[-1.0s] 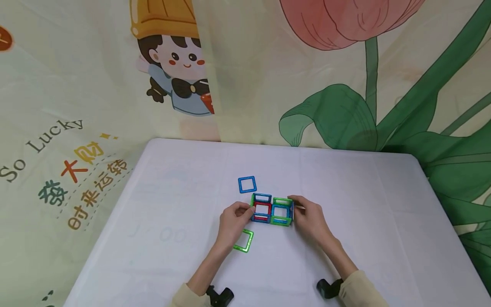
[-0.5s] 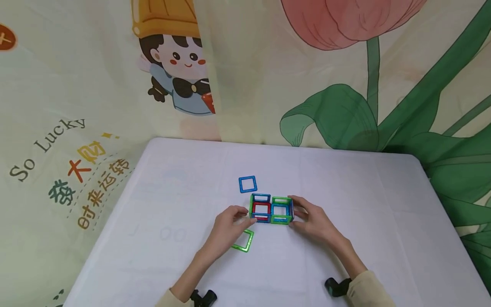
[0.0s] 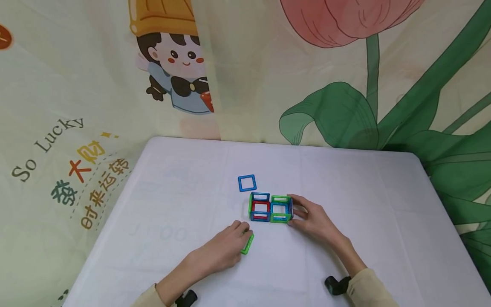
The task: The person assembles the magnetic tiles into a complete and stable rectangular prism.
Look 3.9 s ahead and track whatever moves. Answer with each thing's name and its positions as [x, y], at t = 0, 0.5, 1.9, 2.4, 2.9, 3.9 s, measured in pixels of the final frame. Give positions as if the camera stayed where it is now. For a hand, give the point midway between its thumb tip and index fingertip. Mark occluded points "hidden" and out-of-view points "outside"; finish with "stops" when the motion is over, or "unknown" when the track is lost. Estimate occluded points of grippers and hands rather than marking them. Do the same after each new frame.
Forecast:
green square magnetic tile: [243, 242] [256, 237] [283, 204] stops
left hand: [234, 239] [247, 237] [277, 206] [277, 205] [256, 185] [236, 185]

